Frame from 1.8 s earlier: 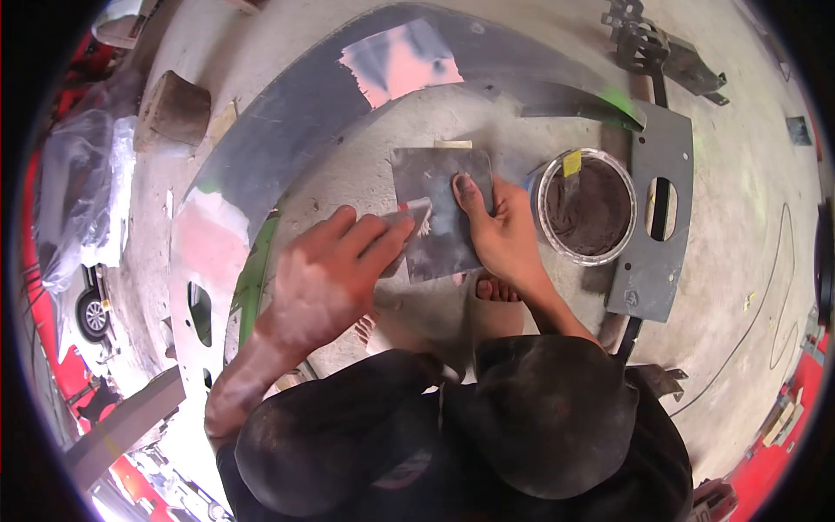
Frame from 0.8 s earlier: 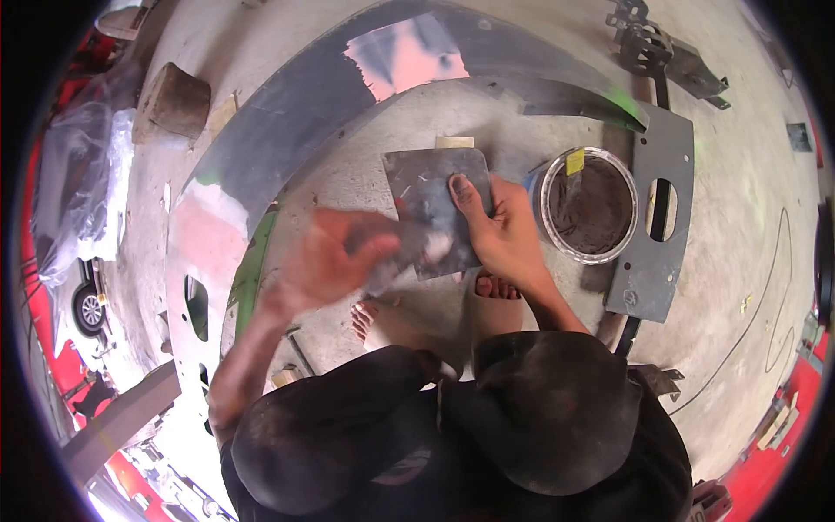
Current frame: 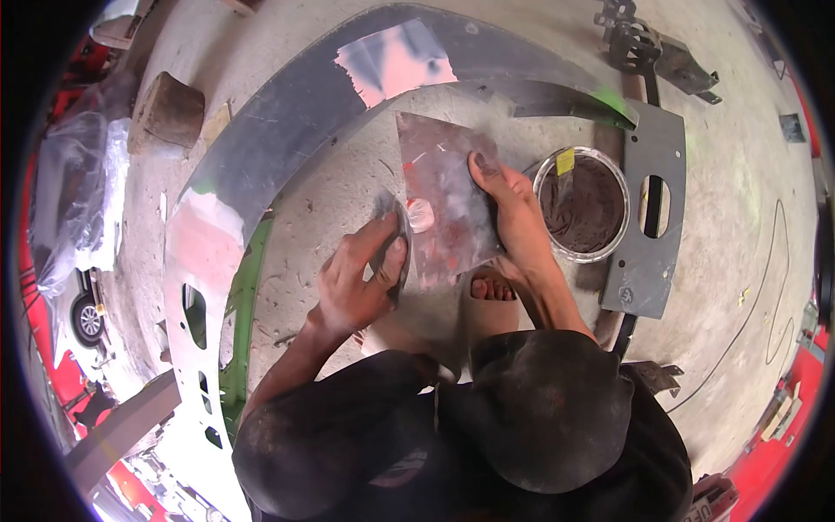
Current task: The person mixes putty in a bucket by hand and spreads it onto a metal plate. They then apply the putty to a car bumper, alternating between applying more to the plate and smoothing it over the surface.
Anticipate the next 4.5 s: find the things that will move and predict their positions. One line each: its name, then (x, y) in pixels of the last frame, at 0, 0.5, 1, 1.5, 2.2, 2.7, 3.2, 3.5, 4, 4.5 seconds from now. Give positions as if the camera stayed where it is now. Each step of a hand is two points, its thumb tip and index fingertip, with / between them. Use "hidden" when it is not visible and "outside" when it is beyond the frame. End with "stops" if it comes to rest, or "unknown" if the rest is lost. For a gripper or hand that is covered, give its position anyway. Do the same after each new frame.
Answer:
flat metal putty spreader: (393, 248) (361, 233) (366, 220) (356, 242) (359, 231) (364, 236) (375, 270) (384, 245) (365, 240) (365, 228)
left hand: (396, 250)/(412, 238) (354, 259)/(393, 226) (347, 224)/(383, 199) (354, 258)/(372, 221) (336, 247)/(362, 220) (348, 257)/(384, 218) (362, 273)/(370, 250) (374, 268)/(399, 232) (357, 260)/(385, 221) (344, 241)/(379, 210)
right hand: (481, 153)/(455, 174) (475, 154)/(459, 181) (460, 169)/(458, 199) (470, 167)/(459, 193) (481, 149)/(461, 168) (466, 163)/(461, 191) (462, 170)/(457, 195) (470, 154)/(447, 176) (471, 152)/(454, 178) (460, 169)/(458, 196)

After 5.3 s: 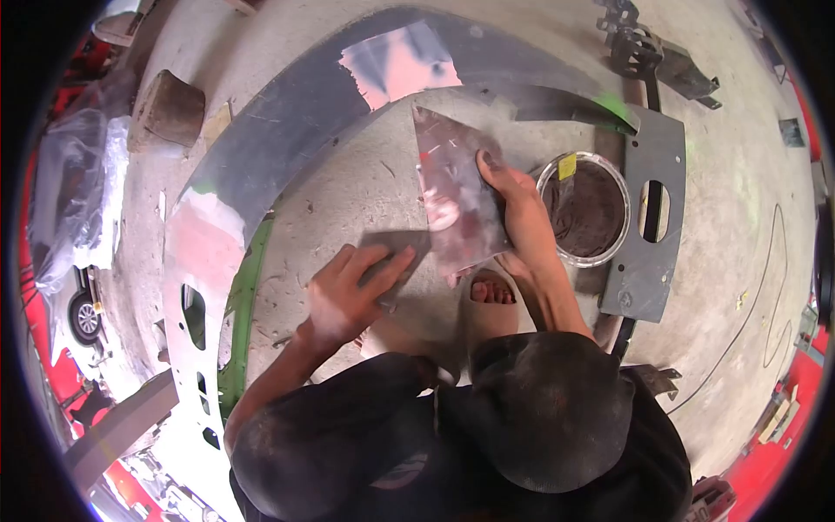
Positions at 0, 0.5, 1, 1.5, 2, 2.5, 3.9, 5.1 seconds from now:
putty-stained metal mixing plate: (462, 193) (449, 200) (451, 218) (438, 203) (453, 191) (446, 204) (449, 199) (461, 190)
flat metal putty spreader: (389, 265) (328, 243) (395, 267) (386, 258) (361, 241) (364, 234) (376, 259) (389, 260)
left hand: (383, 272)/(402, 248) (324, 245)/(326, 217) (391, 263)/(396, 255) (383, 268)/(397, 248) (340, 261)/(365, 221) (353, 251)/(399, 223) (363, 276)/(393, 242) (388, 269)/(399, 249)
right hand: (485, 153)/(461, 171) (472, 165)/(456, 179) (459, 190)/(464, 215) (460, 163)/(440, 185) (474, 158)/(461, 177) (468, 171)/(465, 199) (470, 165)/(456, 187) (480, 157)/(462, 174)

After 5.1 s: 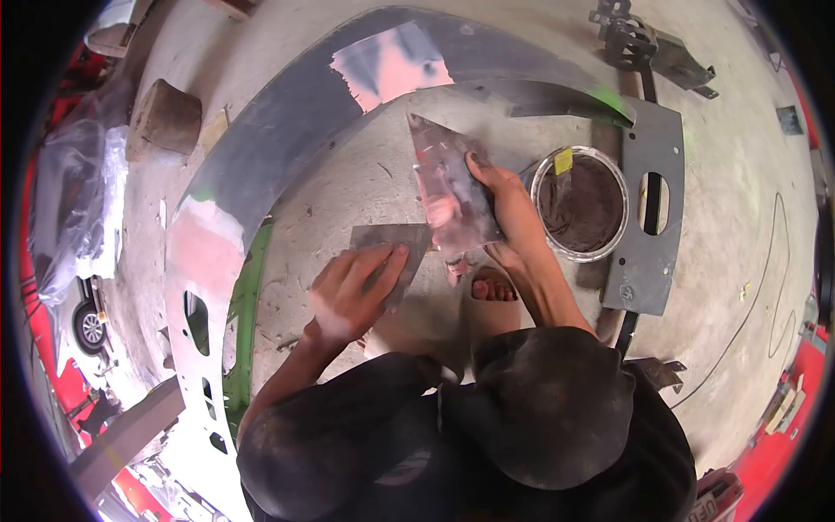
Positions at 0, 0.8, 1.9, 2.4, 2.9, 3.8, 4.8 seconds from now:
putty-stained metal mixing plate: (455, 189) (436, 220) (431, 201) (439, 191) (449, 193) (440, 206) (452, 186)
flat metal putty spreader: (386, 261) (356, 242) (395, 260) (379, 243) (367, 248) (391, 261) (338, 248)
left hand: (386, 270)/(395, 250) (346, 238)/(349, 230) (385, 269)/(396, 254) (373, 242)/(379, 222) (356, 266)/(369, 234) (384, 258)/(381, 246) (315, 244)/(333, 218)
right hand: (473, 155)/(456, 172) (443, 181)/(438, 206) (448, 171)/(436, 194) (463, 152)/(442, 162) (469, 158)/(457, 178) (458, 170)/(455, 195) (477, 154)/(458, 170)

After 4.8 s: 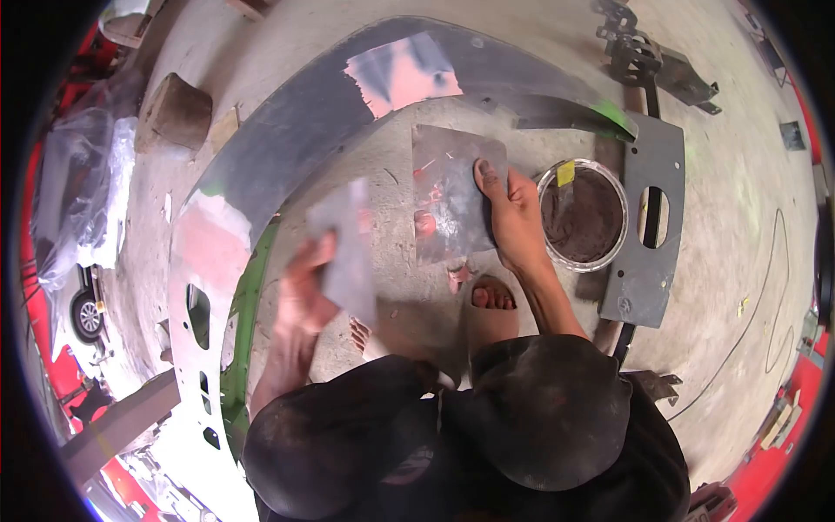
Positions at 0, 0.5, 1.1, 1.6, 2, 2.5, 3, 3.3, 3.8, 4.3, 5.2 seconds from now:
putty-stained metal mixing plate: (458, 193) (447, 241) (445, 221) (451, 197) (451, 197) (444, 211) (439, 200) (458, 185) (449, 194) (442, 212) (451, 189)
flat metal putty spreader: (344, 248) (375, 249) (355, 265) (393, 257) (373, 247) (390, 250) (385, 258) (356, 260) (376, 250) (388, 257) (377, 248)
left hand: (323, 242)/(341, 218) (368, 241)/(361, 237) (361, 276)/(369, 249) (387, 271)/(400, 248) (363, 269)/(390, 236) (374, 262)/(398, 241) (377, 269)/(391, 249) (361, 267)/(369, 235) (361, 275)/(390, 240) (381, 268)/(385, 252) (377, 254)/(376, 239)
right hand: (483, 163)/(464, 178) (454, 205)/(447, 227) (460, 187)/(451, 210) (474, 154)/(453, 177) (474, 163)/(455, 181) (462, 177)/(460, 205) (462, 164)/(444, 188) (483, 152)/(465, 171) (469, 161)/(455, 185) (458, 179)/(452, 205) (474, 158)/(454, 171)

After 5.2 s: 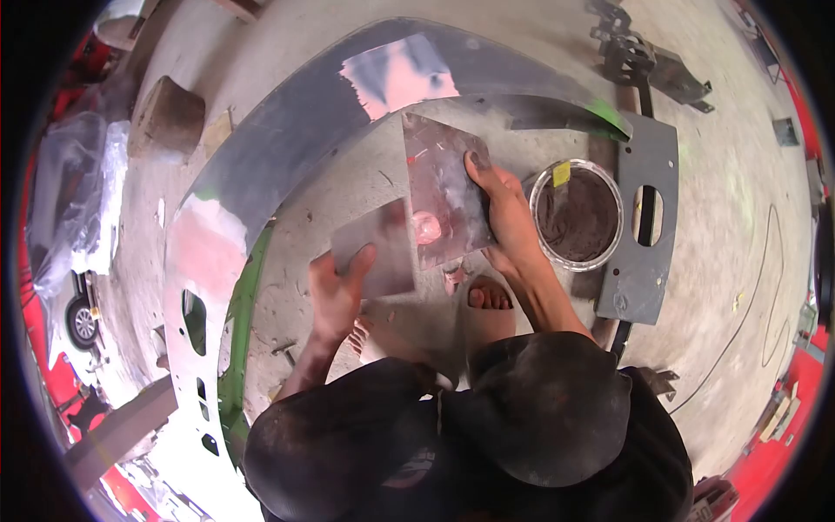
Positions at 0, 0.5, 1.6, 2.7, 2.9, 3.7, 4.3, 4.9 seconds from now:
putty-stained metal mixing plate: (449, 191) (438, 210) (431, 212) (443, 216) (441, 218) (441, 204) (435, 227) (427, 223)
flat metal putty spreader: (374, 251) (344, 235) (383, 268) (383, 260) (397, 293) (378, 271) (375, 255) (352, 274)
left hand: (375, 257)/(373, 242) (336, 233)/(338, 227) (376, 288)/(396, 258) (381, 267)/(396, 252) (382, 290)/(392, 278) (362, 251)/(375, 235) (362, 243)/(356, 240) (356, 280)/(363, 257)
right hand: (472, 160)/(452, 173) (461, 169)/(448, 190) (452, 174)/(438, 199) (461, 181)/(458, 211) (461, 185)/(458, 212) (461, 165)/(444, 183) (447, 192)/(439, 211) (437, 192)/(431, 210)

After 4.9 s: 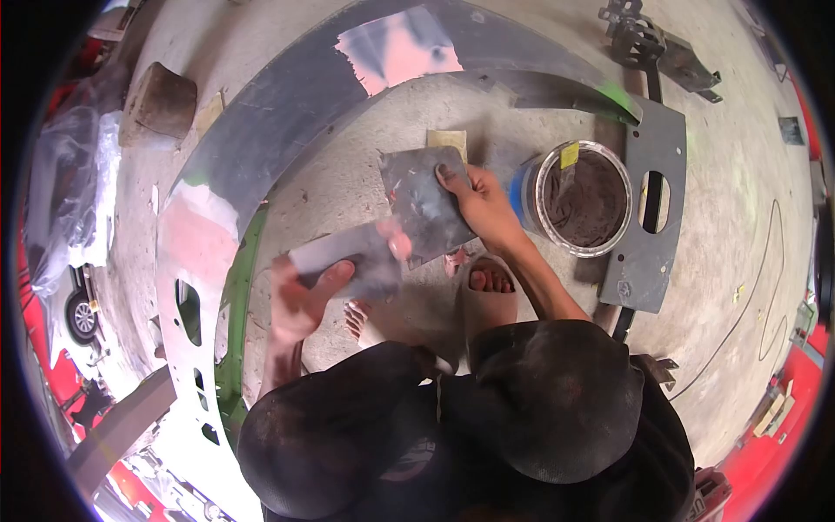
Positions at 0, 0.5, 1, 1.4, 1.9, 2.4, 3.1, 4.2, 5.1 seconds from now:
putty-stained metal mixing plate: (428, 204) (440, 180) (438, 189) (432, 206) (432, 191) (435, 188) (437, 212) (444, 181) (438, 203)
flat metal putty spreader: (348, 261) (353, 252) (373, 236) (371, 240) (386, 255) (372, 255) (394, 267) (374, 253) (369, 269)
left hand: (353, 267)/(360, 242) (360, 251)/(362, 227) (356, 258)/(389, 225) (370, 246)/(384, 228) (372, 274)/(390, 243) (359, 239)/(372, 221) (391, 262)/(387, 257) (360, 270)/(386, 232) (367, 270)/(363, 255)
right hand: (439, 171)/(432, 190) (466, 140)/(446, 156) (460, 152)/(452, 183) (449, 167)/(445, 197) (451, 156)/(437, 176) (459, 147)/(439, 162) (447, 181)/(443, 202) (469, 148)/(461, 177) (456, 168)/(453, 194)

